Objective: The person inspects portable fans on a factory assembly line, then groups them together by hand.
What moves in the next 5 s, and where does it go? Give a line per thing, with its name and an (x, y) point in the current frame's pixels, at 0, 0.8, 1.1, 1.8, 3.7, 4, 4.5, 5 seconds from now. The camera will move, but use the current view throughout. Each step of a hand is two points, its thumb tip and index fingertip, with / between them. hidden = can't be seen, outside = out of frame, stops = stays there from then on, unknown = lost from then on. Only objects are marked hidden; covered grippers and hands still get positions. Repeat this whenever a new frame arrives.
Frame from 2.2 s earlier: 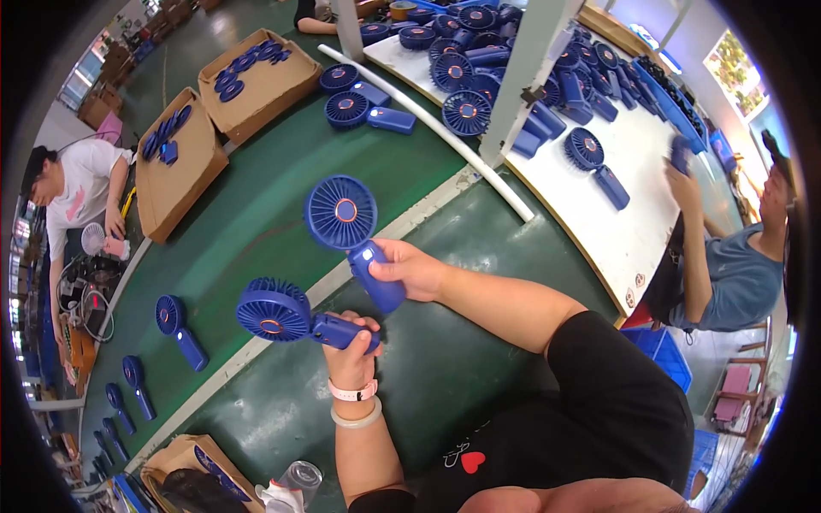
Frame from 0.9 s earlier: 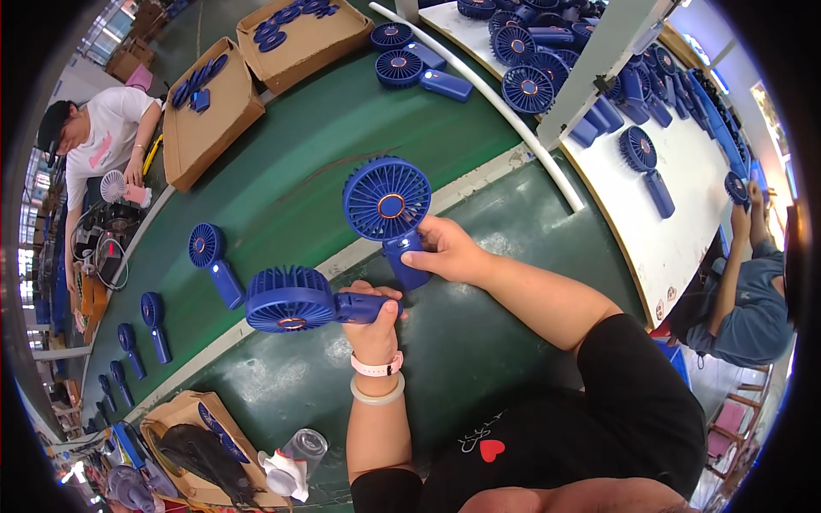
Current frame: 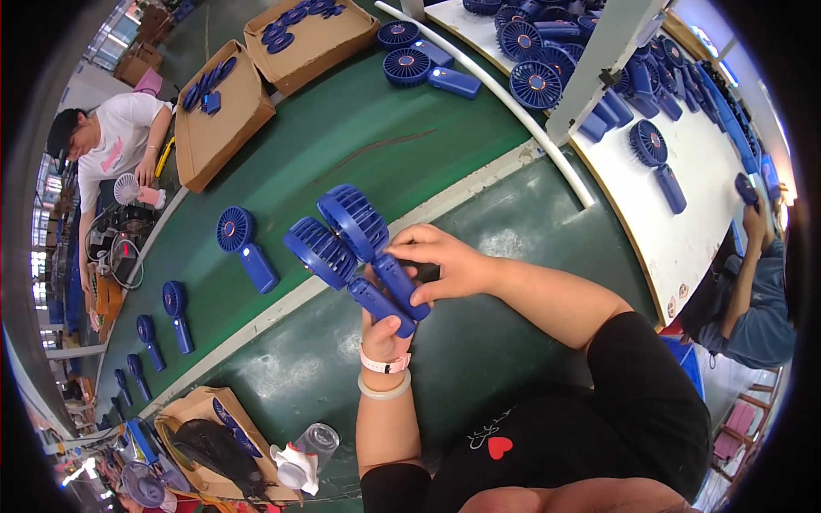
blue handheld fan: (344, 273) (342, 277) (358, 275) (352, 206) (665, 176) (663, 155) stops
blue handheld fan: (372, 246) (366, 244) (367, 232) (395, 250) (671, 190) (658, 189) stops
blue handheld fan: (244, 245) (244, 245) (244, 245) (244, 245) (244, 245) (244, 245) (244, 245) (282, 249)
left hand: (397, 319)/(380, 258) (407, 316)/(378, 260) (425, 305)/(389, 256) (450, 313)/(390, 253) (458, 301)/(460, 272) (461, 299)/(462, 266) (463, 299)/(463, 264) (444, 284)/(430, 245)
right hand: (414, 300)/(388, 252) (414, 302)/(384, 255) (417, 294)/(390, 245) (407, 287)/(394, 233) (667, 160)/(655, 154) (615, 165)/(611, 153) (405, 204)/(397, 169) (430, 179)/(419, 166)

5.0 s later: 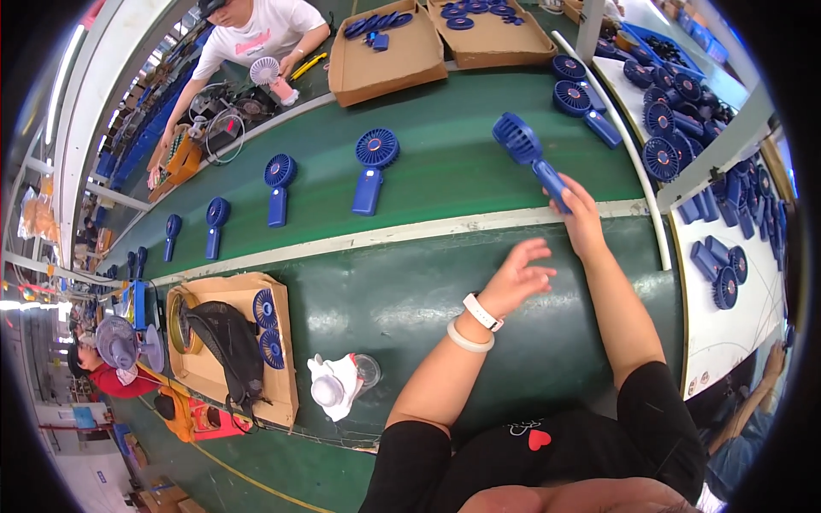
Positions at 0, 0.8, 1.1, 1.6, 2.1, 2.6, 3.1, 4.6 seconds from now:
blue handheld fan: (530, 156) (548, 208) (550, 207) (555, 205) (560, 201) (557, 194) (550, 205) (502, 204)
blue handheld fan: (373, 164) (373, 164) (373, 164) (373, 164) (373, 164) (373, 164) (373, 164) (509, 137)
left hand: (545, 277)/(544, 242) (535, 273)/(530, 231) (533, 271)/(524, 230) (527, 272)/(522, 228) (537, 296)/(523, 231) (524, 269)/(509, 235) (502, 253)/(514, 227) (516, 256)/(506, 229)
right hand: (566, 189)/(556, 177) (550, 261)/(528, 270) (547, 259)/(523, 266) (544, 264)/(520, 263) (544, 261)/(518, 259) (539, 267)/(534, 239) (542, 270)/(523, 263) (518, 174)/(527, 153)

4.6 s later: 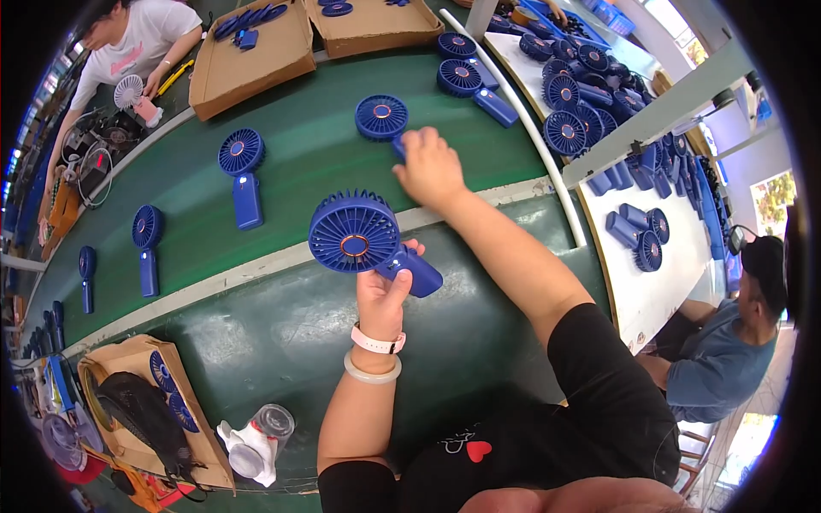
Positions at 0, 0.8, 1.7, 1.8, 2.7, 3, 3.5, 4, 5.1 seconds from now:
blue handheld fan: (371, 245) (369, 244) (355, 238) (354, 237) (353, 238) (357, 237) (356, 238) (360, 238) (339, 243)
blue handheld fan: (389, 127) (467, 164) (514, 158) (513, 156) (485, 178) (486, 177) (484, 175) (470, 183) (409, 208)
left hand: (408, 267)/(392, 238) (412, 272)/(390, 237) (417, 284)/(401, 259) (417, 285)/(401, 259) (421, 292)/(396, 245) (422, 293)/(394, 238) (421, 296)/(392, 237) (420, 294)/(392, 230) (394, 298)/(377, 234)
right hand: (401, 168)/(409, 143) (475, 189)/(433, 189) (475, 189)/(425, 202) (471, 192)/(422, 203) (428, 234)/(420, 205) (430, 231)/(422, 206) (430, 230)/(423, 202) (422, 252)/(414, 210) (440, 146)/(448, 118)

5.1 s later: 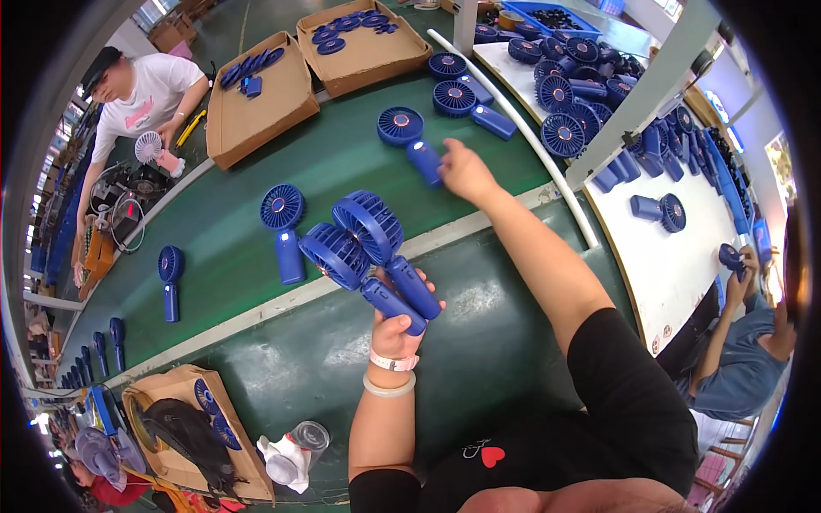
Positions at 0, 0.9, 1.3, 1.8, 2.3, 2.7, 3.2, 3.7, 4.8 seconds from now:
blue handheld fan: (355, 274) (354, 281) (358, 271) (356, 274) (347, 272) (347, 275) (361, 269) (271, 99) (287, 68)
blue handheld fan: (385, 250) (381, 252) (388, 248) (388, 248) (380, 248) (379, 251) (384, 232) (382, 246) (351, 260)
blue handheld fan: (408, 140) (423, 154) (440, 159) (434, 211) (436, 211) (444, 213) (436, 223) (436, 223) (483, 173)
left hand: (408, 320)/(390, 263) (401, 322)/(387, 266) (410, 319)/(389, 261) (410, 318)/(390, 261) (382, 309)/(382, 265) (379, 309)/(382, 267) (414, 304)/(387, 262) (382, 286)/(389, 257) (405, 296)/(387, 267)
right hand: (443, 170)/(447, 141) (399, 184)/(397, 161) (462, 189)/(465, 159) (471, 223)/(429, 224) (474, 221)/(430, 226) (473, 223)/(433, 223) (424, 323)/(429, 297) (312, 147)/(306, 135) (499, 195)/(504, 169)

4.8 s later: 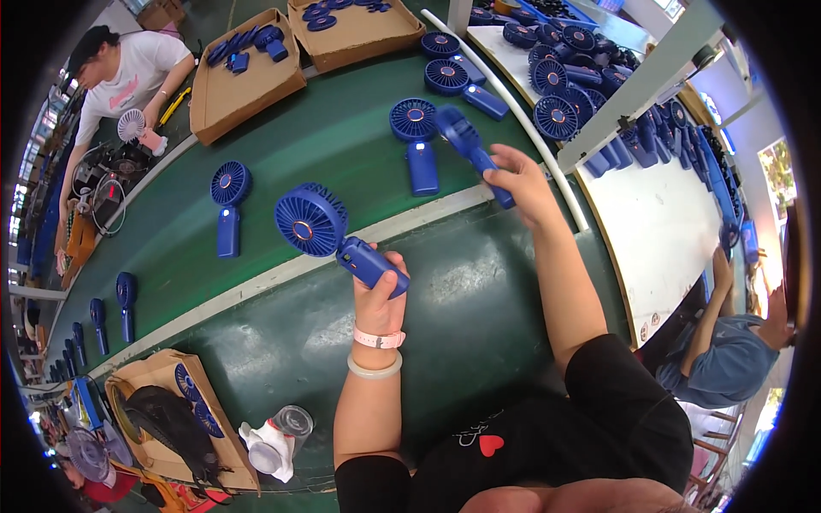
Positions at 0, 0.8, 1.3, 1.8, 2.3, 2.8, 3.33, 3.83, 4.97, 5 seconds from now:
blue handheld fan: (333, 236) (335, 238) (329, 255) (331, 252) (331, 254) (332, 251) (339, 249) (342, 250) (338, 258) (337, 258)
blue handheld fan: (472, 151) (404, 193) (410, 201) (411, 206) (413, 203) (417, 198) (417, 198) (372, 228) (366, 236) (366, 236)
blue handheld fan: (417, 140) (417, 140) (417, 140) (417, 140) (417, 140) (417, 140) (417, 140) (417, 140) (422, 186) (422, 186)
left hand: (391, 274)/(372, 244) (386, 280)/(370, 249) (395, 281)/(375, 261) (399, 288)/(370, 254) (399, 287)/(369, 249) (403, 287)/(373, 247) (407, 291)/(380, 241) (392, 303)/(376, 244) (387, 314)/(378, 251) (386, 314)/(378, 251)
right hand: (488, 173)/(494, 148) (433, 231)/(415, 213) (419, 240)/(409, 204) (420, 241)/(413, 205) (423, 241)/(415, 209) (424, 236)/(414, 204) (419, 244)/(414, 204) (426, 221)/(420, 186) (468, 204)/(423, 218) (467, 204)/(423, 219)

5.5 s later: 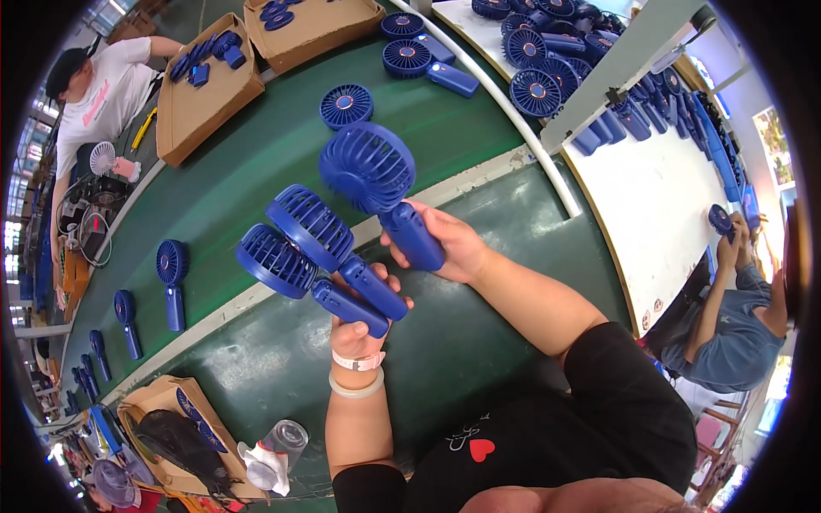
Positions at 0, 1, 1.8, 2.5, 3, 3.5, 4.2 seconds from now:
blue handheld fan: (304, 278) (311, 273) (309, 280) (354, 209) (353, 235) (372, 234) (667, 180)
blue handheld fan: (333, 248) (333, 243) (337, 254) (382, 208) (392, 222) (394, 221) (657, 185)
blue handheld fan: (380, 191) (388, 205) (360, 214) (426, 209) (431, 205) (432, 213) (643, 186)
left hand: (363, 331)/(351, 265) (361, 330)/(343, 269) (366, 324)/(361, 253) (410, 298)/(357, 249) (406, 319)/(363, 244) (425, 320)/(384, 247) (415, 299)/(409, 260)
right hand: (429, 208)/(387, 217) (398, 248)/(387, 213) (396, 284)/(373, 231) (443, 260)/(379, 234) (463, 227)/(375, 240) (443, 232)/(395, 238) (613, 207)/(633, 183)

